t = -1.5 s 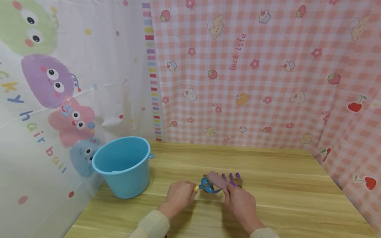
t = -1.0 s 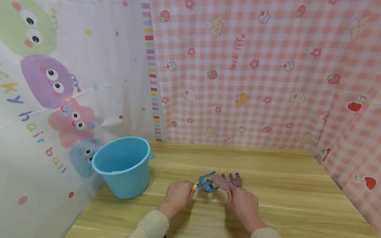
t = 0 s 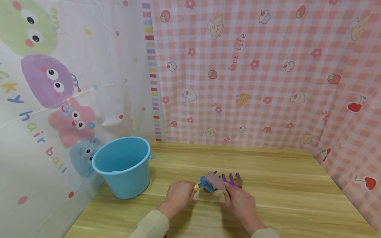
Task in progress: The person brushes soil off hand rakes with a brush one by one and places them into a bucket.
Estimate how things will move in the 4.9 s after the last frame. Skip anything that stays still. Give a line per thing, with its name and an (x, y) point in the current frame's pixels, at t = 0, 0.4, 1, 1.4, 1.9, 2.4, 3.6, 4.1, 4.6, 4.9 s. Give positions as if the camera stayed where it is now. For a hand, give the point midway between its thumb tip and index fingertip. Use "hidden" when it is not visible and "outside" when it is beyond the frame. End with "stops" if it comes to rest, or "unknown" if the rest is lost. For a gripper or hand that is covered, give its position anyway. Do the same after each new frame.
blue hand rake with yellow handle: (200, 186) (199, 186) (202, 187) (202, 188) (199, 180) (197, 180) (188, 160) (166, 147) (140, 149) (127, 151)
pink brush: (220, 185) (225, 187) (217, 187) (228, 181) (219, 185) (226, 185) (256, 182) stops
left hand: (193, 188) (193, 187) (196, 188) (195, 189) (192, 183) (190, 183) (182, 164) (163, 151) (139, 151) (126, 153)
right hand: (221, 186) (225, 189) (218, 185) (229, 181) (221, 186) (228, 183) (254, 182) stops

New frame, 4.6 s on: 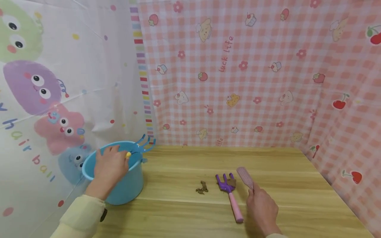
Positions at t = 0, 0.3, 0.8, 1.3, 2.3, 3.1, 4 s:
blue hand rake with yellow handle: (132, 153) (118, 155) (106, 160) (110, 163) (116, 171) (117, 171) hidden
left hand: (131, 154) (117, 157) (102, 163) (105, 167) (109, 167) (112, 166) (117, 161)

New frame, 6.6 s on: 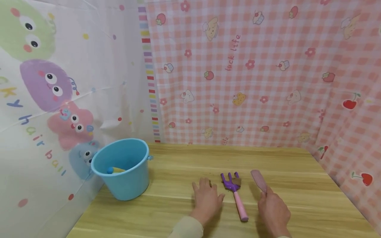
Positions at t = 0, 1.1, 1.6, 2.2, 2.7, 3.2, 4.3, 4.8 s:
purple hand rake with pink handle: (235, 192) (235, 188) (229, 188) (225, 187) (223, 188) (218, 187) (199, 185) (202, 190)
pink brush: (262, 186) (265, 186) (264, 185) (264, 185) (263, 186) (261, 185) (237, 180) (221, 186)
left hand: (217, 187) (234, 194) (225, 190) (217, 190) (216, 192) (212, 188) (195, 189) (197, 194)
right hand: (261, 186) (264, 186) (263, 186) (262, 186) (262, 187) (259, 186) (236, 182) (223, 185)

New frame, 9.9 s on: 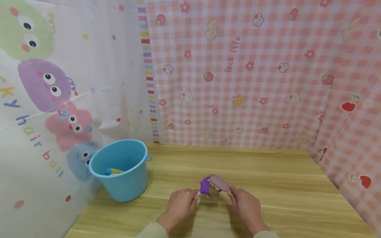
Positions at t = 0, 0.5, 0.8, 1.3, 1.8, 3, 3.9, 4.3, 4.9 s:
pink brush: (225, 187) (228, 185) (226, 182) (225, 187) (229, 185) (224, 186) (227, 184) (225, 189) (239, 188)
right hand: (226, 187) (228, 185) (227, 184) (227, 186) (230, 184) (226, 186) (228, 186) (226, 189) (238, 187)

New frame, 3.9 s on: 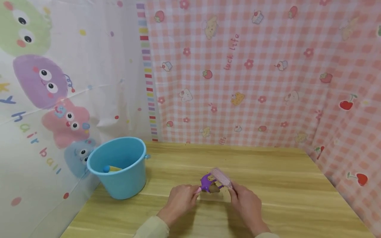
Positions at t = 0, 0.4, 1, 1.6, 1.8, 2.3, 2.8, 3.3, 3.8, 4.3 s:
purple hand rake with pink handle: (200, 189) (199, 188) (200, 184) (198, 183) (198, 183) (197, 180) (197, 184) stops
pink brush: (226, 182) (224, 187) (238, 186) (224, 184) (224, 183) (234, 182) (222, 185) (223, 185) (227, 181) (223, 186)
right hand: (227, 184) (225, 187) (237, 185) (224, 184) (224, 183) (234, 182) (221, 184) (224, 184) (225, 182) (223, 185)

